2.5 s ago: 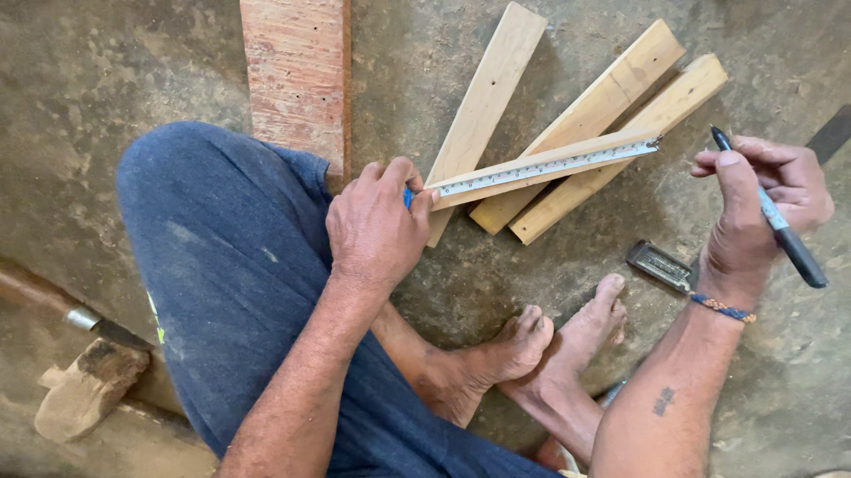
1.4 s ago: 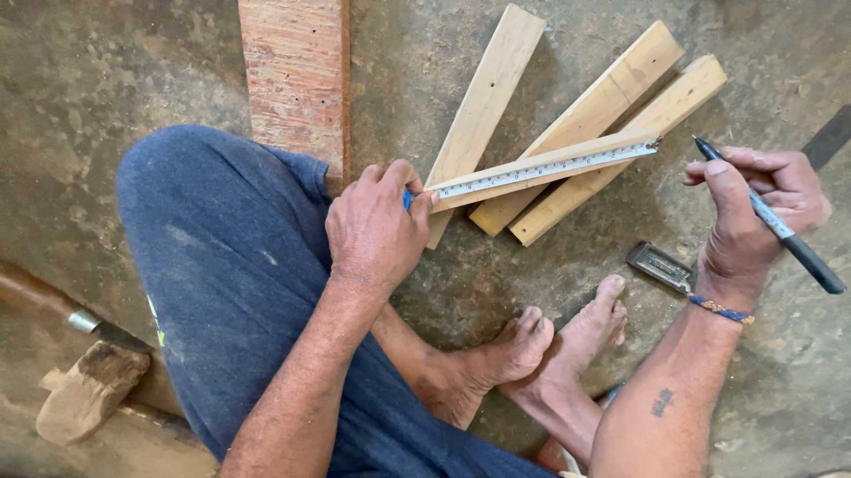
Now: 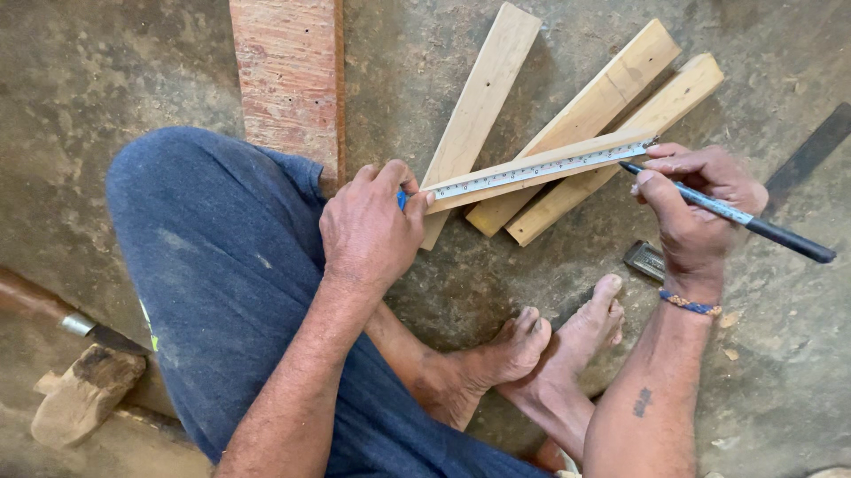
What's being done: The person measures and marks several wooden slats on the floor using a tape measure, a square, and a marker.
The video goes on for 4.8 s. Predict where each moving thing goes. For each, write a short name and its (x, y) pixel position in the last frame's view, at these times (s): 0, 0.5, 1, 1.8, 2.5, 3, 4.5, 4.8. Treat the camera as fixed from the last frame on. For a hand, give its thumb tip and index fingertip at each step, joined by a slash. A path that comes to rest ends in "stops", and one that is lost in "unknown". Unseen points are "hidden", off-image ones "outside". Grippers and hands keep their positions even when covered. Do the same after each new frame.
black and blue marker pen: (727, 211) (700, 213) (684, 206) (674, 210) stops
right hand: (653, 168)/(658, 171) (622, 176)/(630, 169) (626, 172)/(636, 177) (617, 177)/(626, 178) (610, 173)/(619, 182) stops

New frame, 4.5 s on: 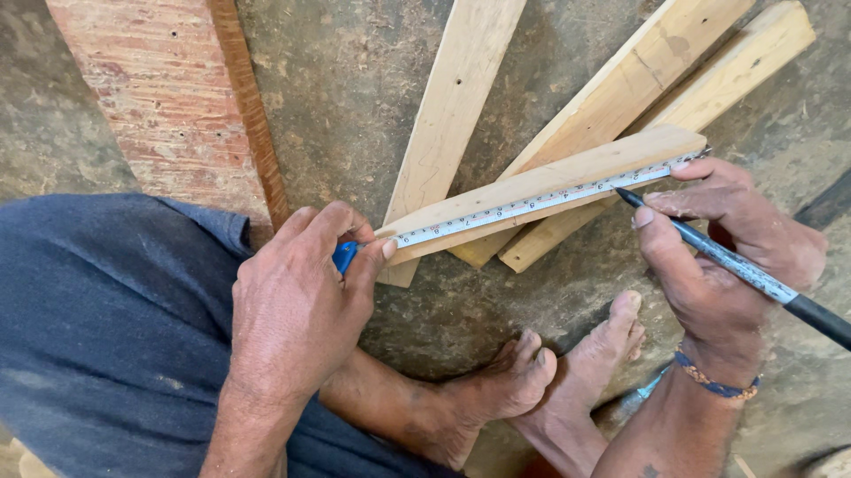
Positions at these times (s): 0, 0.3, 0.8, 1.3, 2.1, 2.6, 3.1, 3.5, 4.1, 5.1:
black and blue marker pen: (738, 266) (739, 267) (738, 264) (737, 263) (741, 264) outside outside outside (740, 287) (847, 323)
blue tape measure: (346, 255) (343, 255) (343, 256) (343, 254) (343, 251) (340, 248) (314, 307) (295, 315) (360, 311) (414, 330)
metal try square: (824, 206) (824, 206) (824, 206) (824, 206) (824, 206) (824, 206) (824, 206) (824, 206) (764, 234) outside
left hand: (386, 246)/(359, 239) (383, 247)/(356, 241) (382, 249)/(355, 241) (383, 245)/(356, 237) (384, 244)/(357, 236) (378, 241)/(350, 237) (356, 298)/(353, 266) (323, 311)/(334, 288) (348, 293)/(369, 283) (481, 325)/(451, 300)
right hand: (649, 202)/(663, 212) (648, 199)/(662, 209) (648, 203)/(660, 213) (648, 201)/(660, 209) (651, 199)/(666, 207) (840, 223)/(843, 222) outside outside (673, 268)/(702, 287) (787, 315)/(822, 293)

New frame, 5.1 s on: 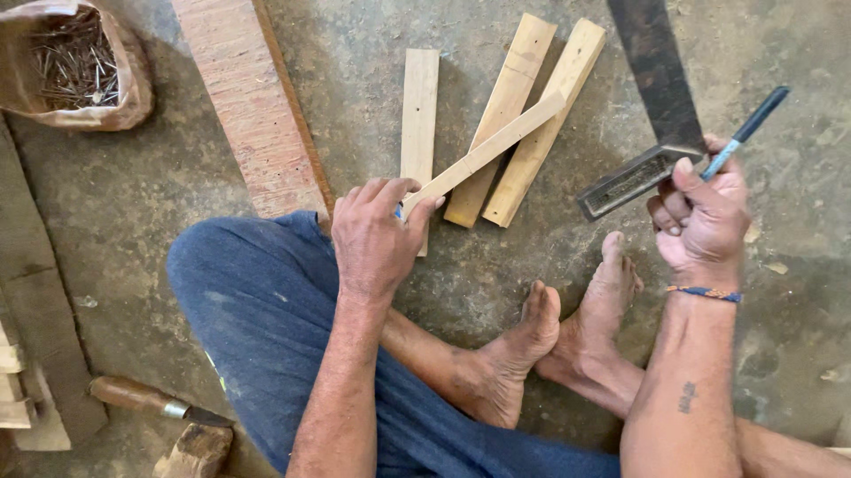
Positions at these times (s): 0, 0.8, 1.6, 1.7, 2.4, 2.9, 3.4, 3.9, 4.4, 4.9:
black and blue marker pen: (729, 151) (734, 162) (724, 182) (720, 181) (483, 177) (625, 80) (595, 58) (583, 57) stops
blue tape measure: (399, 211) hidden (376, 209) (374, 219) (444, 227) (400, 209) (402, 204) (405, 194) stops
metal try square: (665, 113) (708, 108) (682, 121) (671, 116) (539, 73) stops
left hand: (436, 200)/(415, 189) (412, 218)/(403, 198) (414, 192)/(383, 163) (412, 197)/(383, 159) (473, 236)/(440, 154) (415, 204)/(400, 199) (398, 195)/(388, 193) (398, 194)/(384, 196) (399, 199)/(384, 186) (401, 197)/(384, 186)
right hand: (684, 165)/(704, 143) (705, 162)/(715, 158) (678, 179)/(687, 179) (677, 178)/(699, 178) (463, 215)/(468, 214) (582, 114)/(587, 111) (558, 87)/(567, 84) (548, 88)/(558, 87) stops

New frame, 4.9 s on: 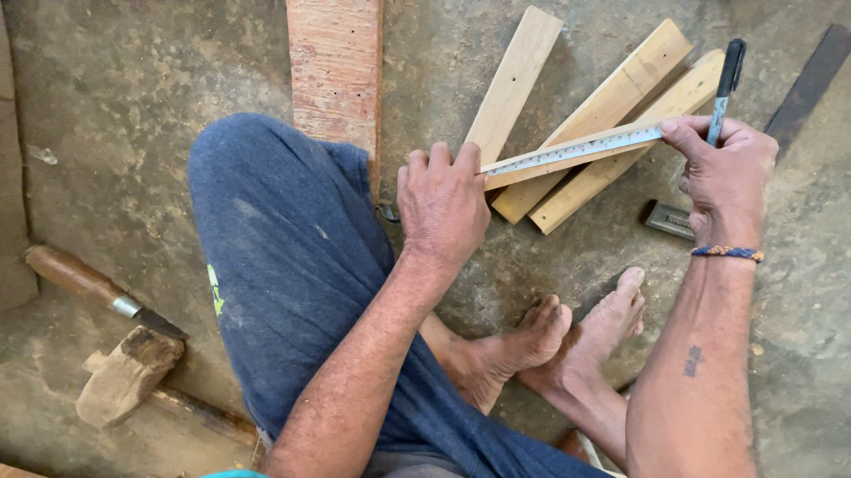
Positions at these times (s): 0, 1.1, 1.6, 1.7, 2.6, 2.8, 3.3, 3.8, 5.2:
black and blue marker pen: (721, 106) (720, 106) (722, 107) (720, 109) (747, 142) (747, 143) (741, 147) (738, 150) (773, 165)
right hand: (666, 123)/(674, 127) (666, 125)/(675, 129) (667, 125)/(678, 131) (667, 126)/(676, 133) (715, 145)/(698, 162) (715, 147)/(698, 164) (709, 150)/(692, 166) (705, 151)/(689, 167) (792, 146)/(734, 182)

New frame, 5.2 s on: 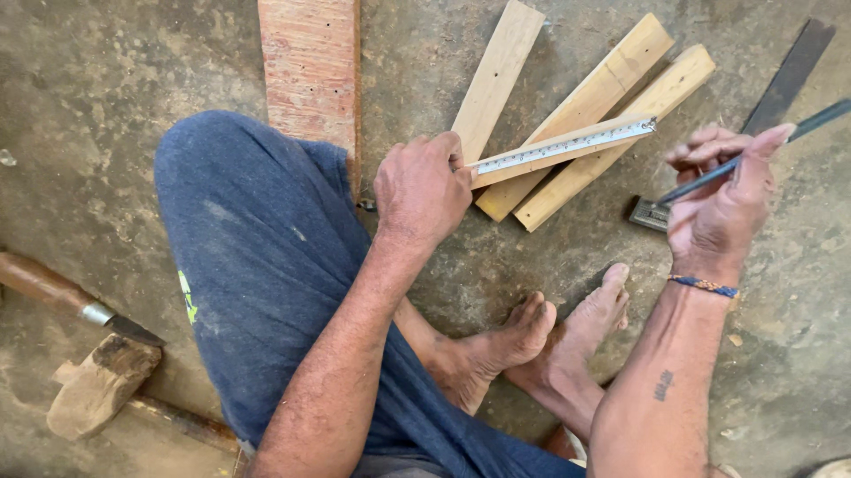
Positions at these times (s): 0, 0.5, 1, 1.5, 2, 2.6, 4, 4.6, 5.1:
black and blue marker pen: (751, 154) (707, 170) (710, 172) (821, 198) (835, 211) (822, 205) (806, 220) (800, 212) (798, 210)
blue tape measure: (465, 169) (466, 169) (466, 170) (440, 180) (427, 193) (424, 190) (480, 174) stops
left hand: (472, 173)/(452, 166) (473, 174)/(452, 169) (475, 173)/(452, 171) (454, 184)/(430, 181) (439, 195)/(415, 192) (432, 195)/(412, 192) (486, 178)/(465, 173) stops
right hand: (770, 135)/(714, 172) (647, 148)/(652, 160) (656, 148)/(659, 160) (808, 172)/(799, 193) (820, 180)/(808, 198) (812, 189)/(798, 199) outside/(776, 209) (770, 185)/(765, 200) (754, 184)/(764, 193)

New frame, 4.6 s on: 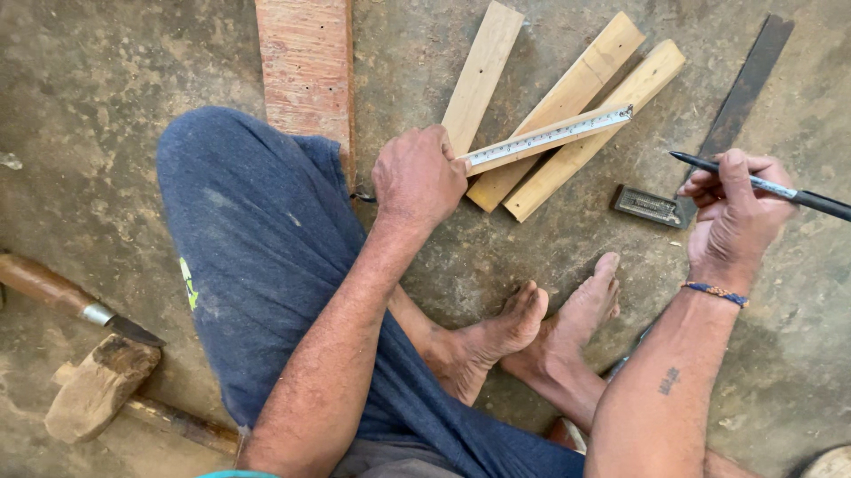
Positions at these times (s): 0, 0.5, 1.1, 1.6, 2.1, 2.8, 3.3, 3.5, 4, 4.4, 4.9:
black and blue marker pen: (763, 185) (761, 182) (709, 171) (667, 164) (648, 163) (647, 167) (646, 168) (710, 170) (715, 219) (745, 169) (591, 157)
blue tape measure: (460, 161) (459, 161) (458, 159) (451, 155) (440, 161) (439, 163) (437, 162) (438, 154) (442, 143) hidden hidden
metal try square: (719, 139) (719, 139) (719, 139) (719, 139) (719, 139) (719, 139) (719, 139) (719, 139) (703, 176) (705, 144) (547, 121)
left hand: (467, 166)/(443, 160) (467, 166)/(445, 160) (459, 163)/(443, 150) (462, 159)/(446, 147) (457, 160)/(442, 148) (457, 162)/(441, 146) (457, 159)/(440, 150) (459, 150)/(440, 146) (451, 138)/(455, 146) (510, 170)/(465, 96) (533, 199)/(529, 123)
right hand: (734, 161)/(731, 176) (719, 161)/(730, 169) (658, 141)/(659, 134) (613, 129)/(615, 141) (594, 132)/(598, 136) (591, 135)/(592, 144) (587, 131)/(589, 141) (675, 146)/(665, 154) (662, 221)/(689, 226) (690, 179)/(707, 168) (552, 169)/(560, 161)

